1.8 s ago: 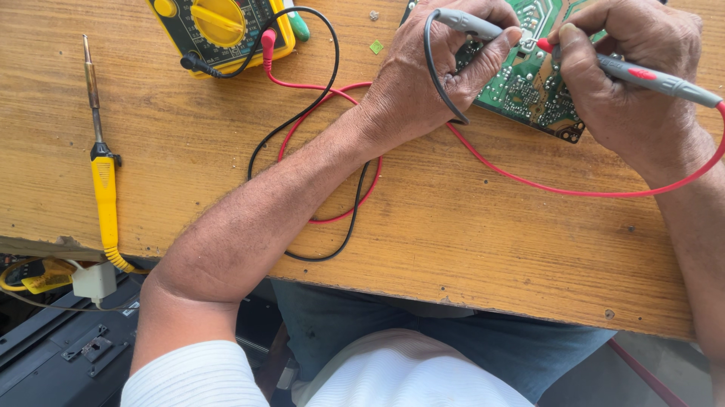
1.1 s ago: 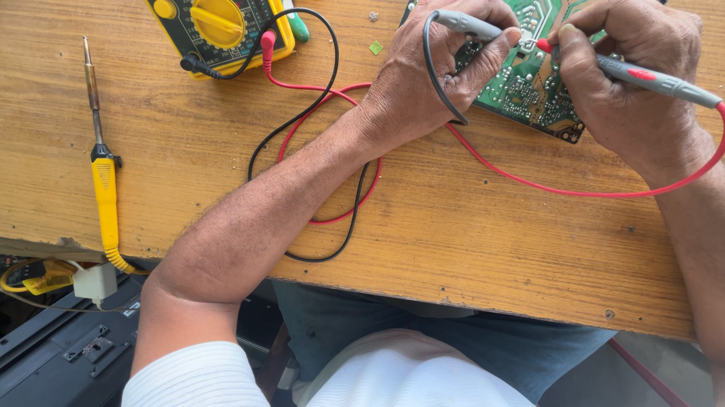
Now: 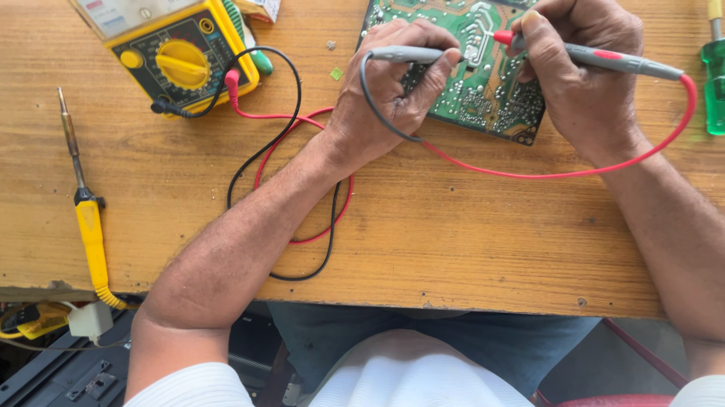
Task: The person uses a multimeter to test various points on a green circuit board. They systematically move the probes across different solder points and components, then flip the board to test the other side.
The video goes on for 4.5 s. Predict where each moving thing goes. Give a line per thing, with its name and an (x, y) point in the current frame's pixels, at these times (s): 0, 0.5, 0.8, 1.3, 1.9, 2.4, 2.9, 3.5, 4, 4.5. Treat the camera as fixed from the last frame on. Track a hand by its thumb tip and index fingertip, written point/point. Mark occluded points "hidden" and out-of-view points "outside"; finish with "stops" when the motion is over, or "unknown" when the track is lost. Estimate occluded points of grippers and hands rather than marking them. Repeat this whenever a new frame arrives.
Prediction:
grey multimeter probe with black lead: (413, 54) (384, 49) (360, 30) (356, 28) (394, 59) (413, 67) (419, 72) (430, 66) (439, 60) (439, 60)
grey multimeter probe with red tip and lead: (595, 57) (569, 63) (599, 53) (599, 51) (622, 48) (577, 121) (570, 135) (570, 131) (569, 122) (568, 122)
left hand: (457, 57)/(450, 55) (434, 45)/(432, 36) (408, 24)/(410, 18) (405, 21)/(408, 21) (447, 58)/(446, 53) (458, 72)/(456, 64) (463, 80)/(459, 70) (471, 75)/(469, 67) (479, 74)/(470, 67) (479, 73)/(470, 67)
right hand: (530, 18)/(523, 26) (514, 38)/(529, 12) (545, 18)/(553, 4) (550, 14)/(554, 9) (559, 20)/(560, 29) (523, 91)/(530, 82) (513, 106)/(520, 100) (515, 102)/(519, 94) (519, 107)/(528, 91) (518, 106)/(525, 92)

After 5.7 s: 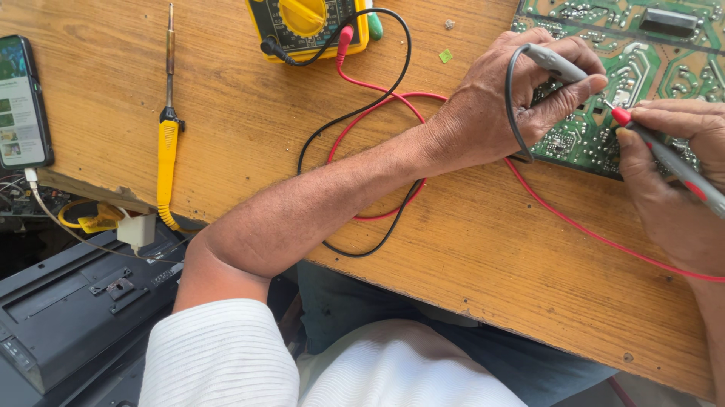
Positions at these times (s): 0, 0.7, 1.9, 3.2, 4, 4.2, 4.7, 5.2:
grey multimeter probe with black lead: (561, 66) (560, 61) (546, 68) (567, 61) (545, 67) (542, 70) (545, 77) (548, 80)
grey multimeter probe with red tip and lead: (680, 168) (680, 166) (668, 180) (677, 167) (671, 178) (684, 173) stops
left hand: (604, 92)/(590, 83) (602, 87)/(591, 76) (591, 89)/(587, 81) (619, 85)/(595, 82) (590, 91)/(584, 82) (590, 93)/(590, 83) (590, 101)/(585, 92) (593, 104)/(590, 91)

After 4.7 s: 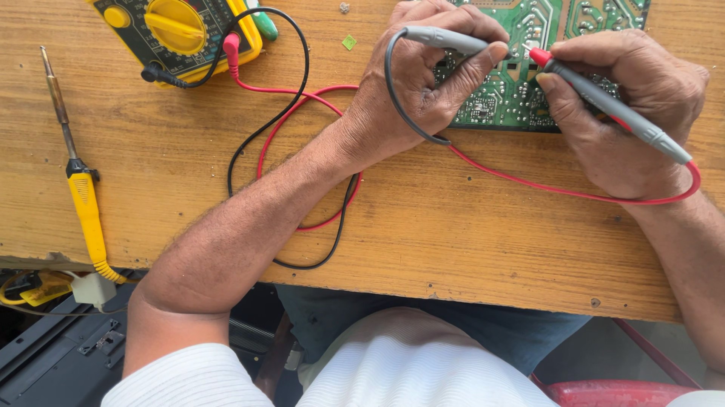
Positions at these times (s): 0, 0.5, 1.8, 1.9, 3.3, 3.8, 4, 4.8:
grey multimeter probe with black lead: (454, 41) (458, 43) (474, 33) (473, 33) (448, 35) (454, 33) (464, 28) (466, 26)
grey multimeter probe with red tip and lead: (612, 106) (609, 104) (609, 88) (609, 88) (610, 111) (611, 109) (609, 95) (606, 89)
left hand: (502, 56)/(496, 48) (505, 58)/(501, 46) (518, 55)/(508, 42) (517, 56)/(507, 43) (498, 50)/(492, 44) (502, 50)/(497, 42) (510, 46)/(499, 38) (511, 43)/(499, 41)
right hand: (552, 83)/(560, 60) (552, 85)/(560, 67) (561, 79)/(573, 61) (559, 80)/(573, 60) (555, 83)/(561, 77) (556, 82)/(565, 72) (558, 84)/(567, 65) (558, 76)/(568, 58)

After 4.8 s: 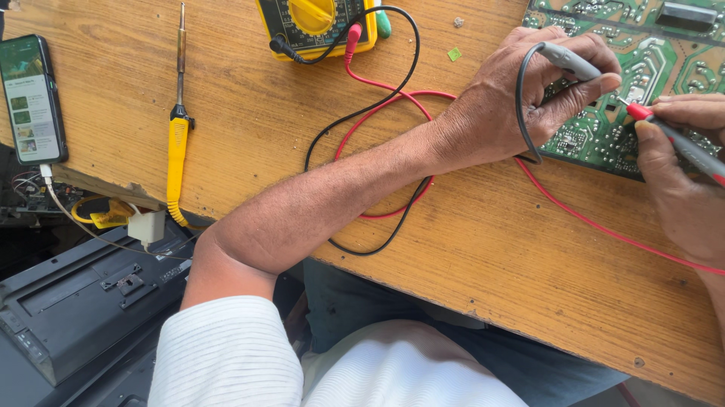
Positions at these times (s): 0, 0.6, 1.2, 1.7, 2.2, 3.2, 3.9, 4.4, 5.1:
grey multimeter probe with black lead: (573, 63) (569, 64) (549, 69) (553, 69) (548, 48) (568, 47) stops
grey multimeter probe with red tip and lead: (699, 156) (705, 168) (701, 178) (699, 177) (691, 184) (682, 169) (678, 161) stops
left hand: (618, 89)/(603, 85) (614, 90)/(605, 78) (599, 92)/(598, 84) (599, 93)/(596, 85) (592, 71)/(583, 72) (614, 70)/(597, 64) (611, 72)/(595, 61) stops
right hand: (648, 132)/(664, 117) (649, 142)/(665, 130) (643, 138)/(651, 128) (638, 136)/(653, 127) (626, 147)/(643, 136) (634, 143)/(641, 127) (628, 140)/(637, 122) stops

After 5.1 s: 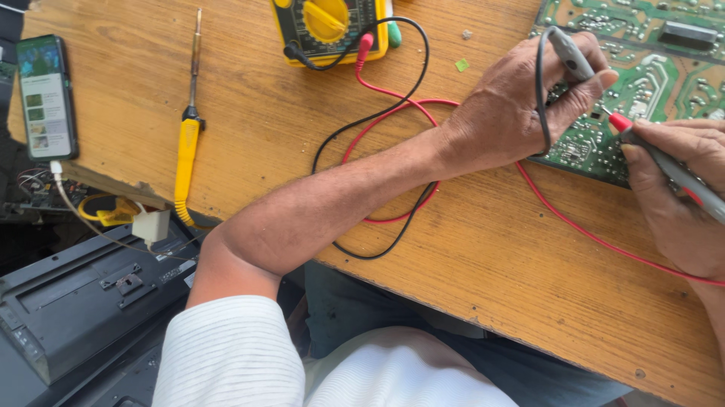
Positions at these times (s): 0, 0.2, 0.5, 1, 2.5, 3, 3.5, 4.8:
grey multimeter probe with black lead: (574, 59) (568, 63) (549, 61) (552, 67) (574, 64) (574, 64) (572, 63) (548, 60)
left hand: (612, 88)/(597, 78) (609, 88)/(597, 84) (595, 87)/(584, 91) (597, 95)/(582, 94) (610, 94)/(599, 74) (609, 94)/(598, 77) (608, 94)/(596, 80) (596, 84)/(583, 85)

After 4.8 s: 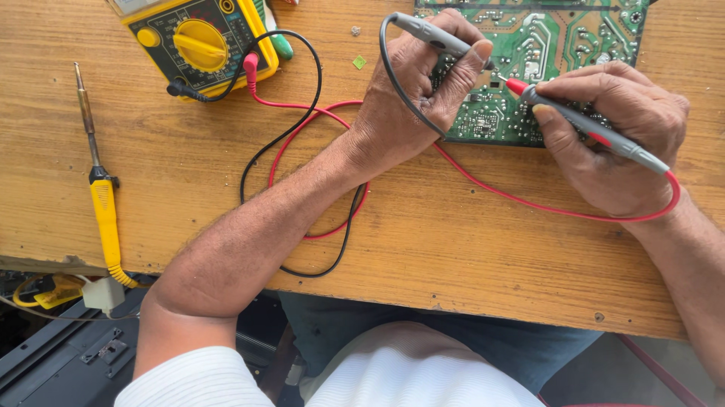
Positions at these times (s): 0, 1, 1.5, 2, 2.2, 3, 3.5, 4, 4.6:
grey multimeter probe with black lead: (439, 37) (448, 40) (450, 41) (459, 33) (460, 31) (455, 34) (457, 32) (458, 31) (452, 36)
left hand: (488, 52)/(479, 55) (493, 55)/(481, 58) (495, 56)/(482, 59) (501, 53)/(487, 45) (502, 53)/(487, 42) (498, 53)/(485, 53) (501, 54)/(486, 43) (500, 55)/(488, 44) (497, 55)/(487, 56)

